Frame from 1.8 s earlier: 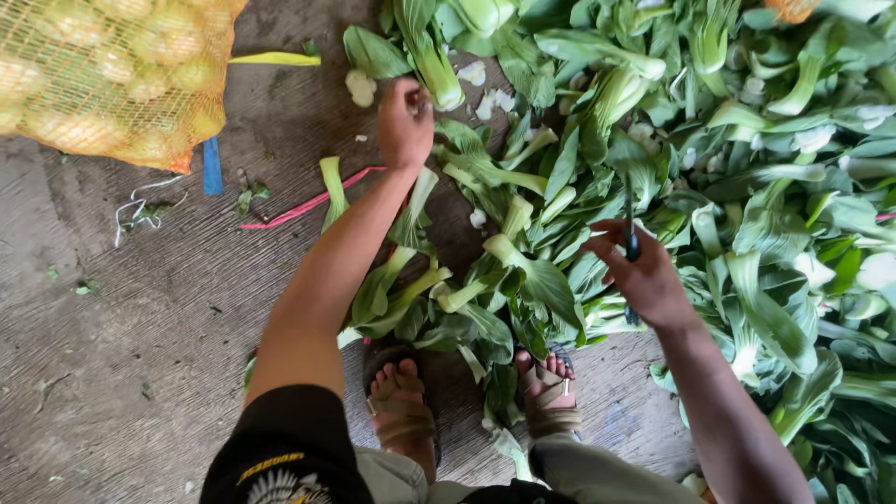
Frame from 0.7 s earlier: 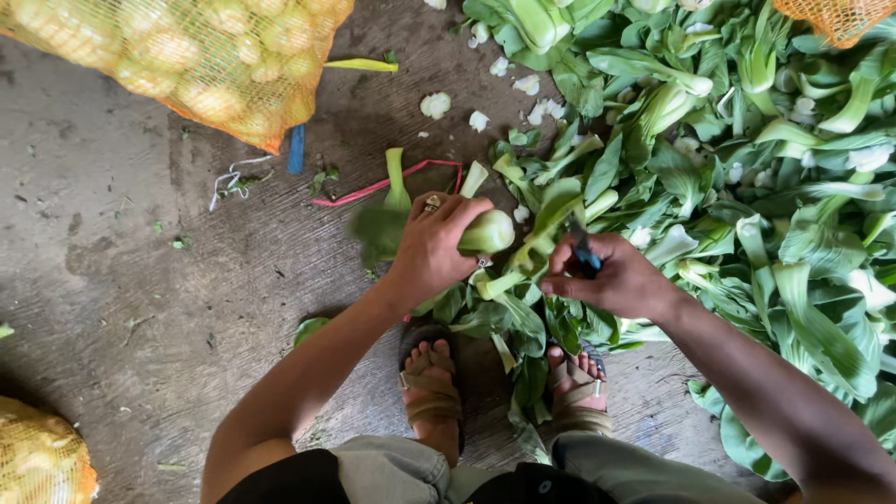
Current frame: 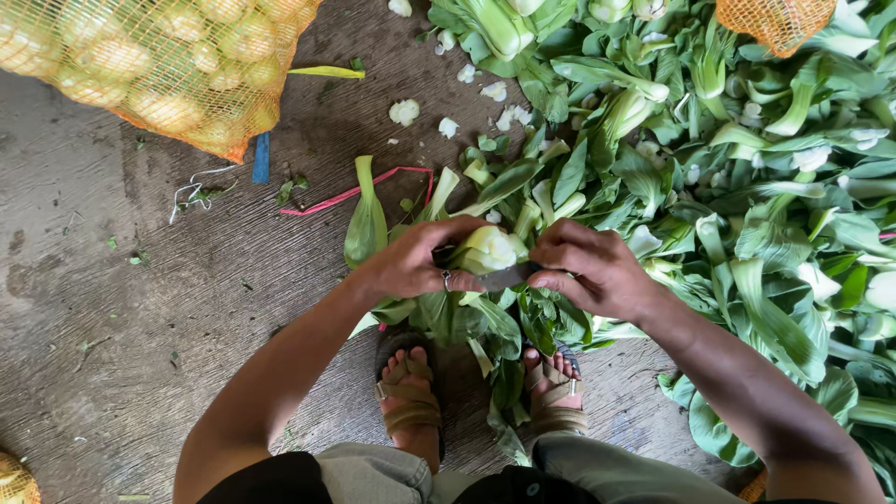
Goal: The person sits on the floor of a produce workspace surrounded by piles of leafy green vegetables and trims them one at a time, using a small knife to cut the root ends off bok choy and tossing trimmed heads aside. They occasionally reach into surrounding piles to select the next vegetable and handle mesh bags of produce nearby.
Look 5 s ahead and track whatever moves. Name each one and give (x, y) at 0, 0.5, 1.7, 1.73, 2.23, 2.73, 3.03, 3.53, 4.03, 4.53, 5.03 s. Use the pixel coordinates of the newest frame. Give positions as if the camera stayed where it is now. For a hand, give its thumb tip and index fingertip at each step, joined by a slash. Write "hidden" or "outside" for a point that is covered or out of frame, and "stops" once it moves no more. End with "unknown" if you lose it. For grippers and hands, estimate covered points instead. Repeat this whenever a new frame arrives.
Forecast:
small knife with blue-black handle: (533, 265) (586, 200) (544, 247) (550, 243) (567, 260) (596, 226) (611, 208) (633, 202) (627, 227) (522, 225) (515, 270)
bok choy head: (484, 252) (472, 270) (504, 255) (506, 248) (536, 287) hidden hidden hidden hidden hidden hidden
large bok choy head: (496, 24) (496, 24) (496, 24) (496, 24) (496, 24) (496, 24) (496, 24) (496, 24) (491, 78) (450, 233) (473, 252)
left hand: (480, 294)/(494, 230) (468, 302)/(485, 241) (476, 246)/(464, 202) (474, 241)/(465, 195) (472, 256)/(464, 221) (446, 229)/(444, 222) (439, 256)/(434, 242) (479, 14)/outside (480, 131)/(464, 78) (479, 270)/(456, 194) (490, 291)/(483, 218)
right hand: (532, 289)/(535, 261) (557, 198)/(561, 204) (508, 271)/(517, 222) (510, 267)/(520, 219) (550, 294)/(538, 252) outside (586, 188)/(581, 193) (611, 203)/(603, 201) (590, 232)/(593, 216) (522, 236)/(529, 208) (522, 286)/(533, 263)

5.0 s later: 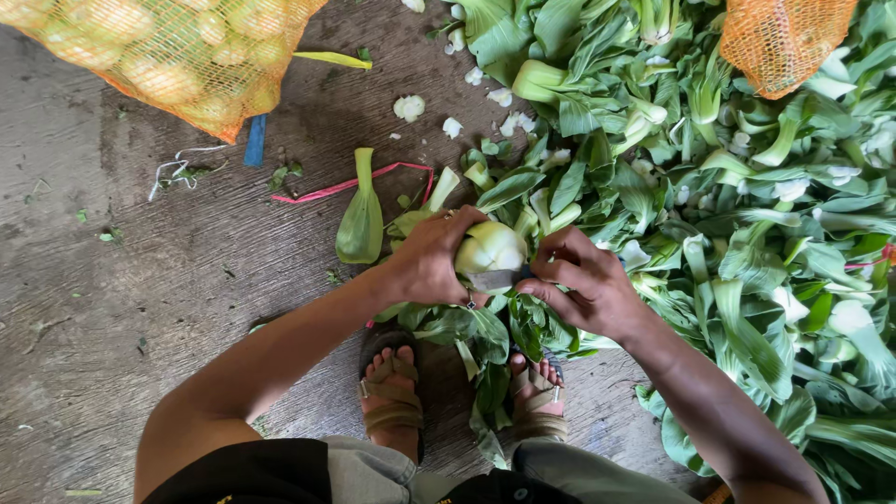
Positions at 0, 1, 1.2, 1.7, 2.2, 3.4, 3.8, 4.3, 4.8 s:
small knife with blue-black handle: (515, 276) (538, 243) (546, 243) (548, 248) (536, 268) (540, 268) (560, 325) (611, 253) (649, 198)
large bok choy head: (489, 255) (499, 259) (505, 260) (508, 273) (506, 265) (502, 288) (524, 350) hidden hidden
left hand: (485, 295)/(485, 222) (482, 238)/(485, 220) (495, 252)/(490, 225) (452, 245)/(473, 207) (500, 305)/(501, 225) (503, 326)/(510, 262) (428, 288)/(445, 260) (415, 260)/(424, 258) (423, 296)/(411, 291)
right hand: (521, 292)/(534, 271) (497, 281)/(523, 220) (501, 287)/(514, 222) (510, 293)/(509, 229) (497, 296)/(509, 231) (508, 300)/(502, 242) (524, 354)/(504, 309) (551, 218)/(529, 178) (657, 153)/(647, 150)

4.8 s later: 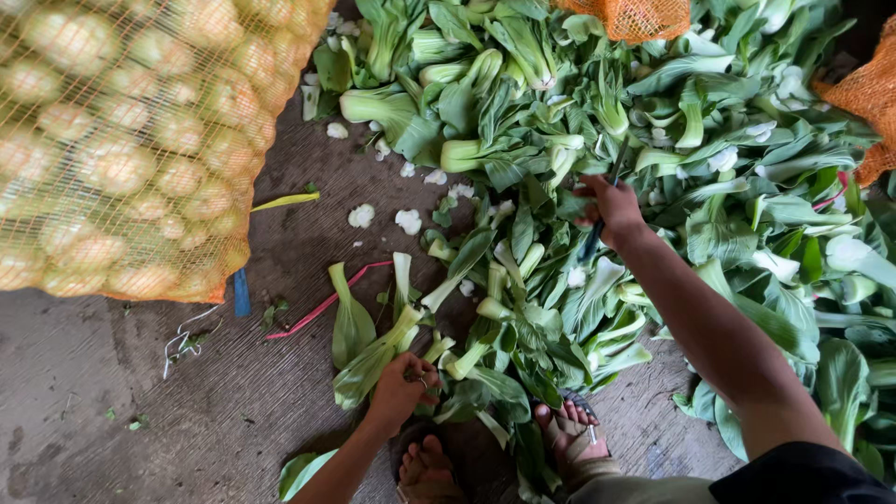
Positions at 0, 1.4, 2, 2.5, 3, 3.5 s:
small knife with blue-black handle: (602, 213) (522, 332) (459, 307) (449, 327) (535, 264) (513, 297)
bok choy head: (473, 155) (454, 333) (421, 313) (444, 310) (446, 316) (487, 318)
left hand: (433, 377)/(420, 376) (469, 368)/(430, 315) (452, 330)/(403, 297) (454, 340)/(414, 296) (471, 341)/(428, 293) (475, 351)/(458, 304)
right hand: (589, 174)/(581, 173) (489, 345)/(482, 327) (480, 325)/(463, 298) (476, 337)/(464, 319) (520, 272)/(508, 276) (492, 355)/(473, 294)

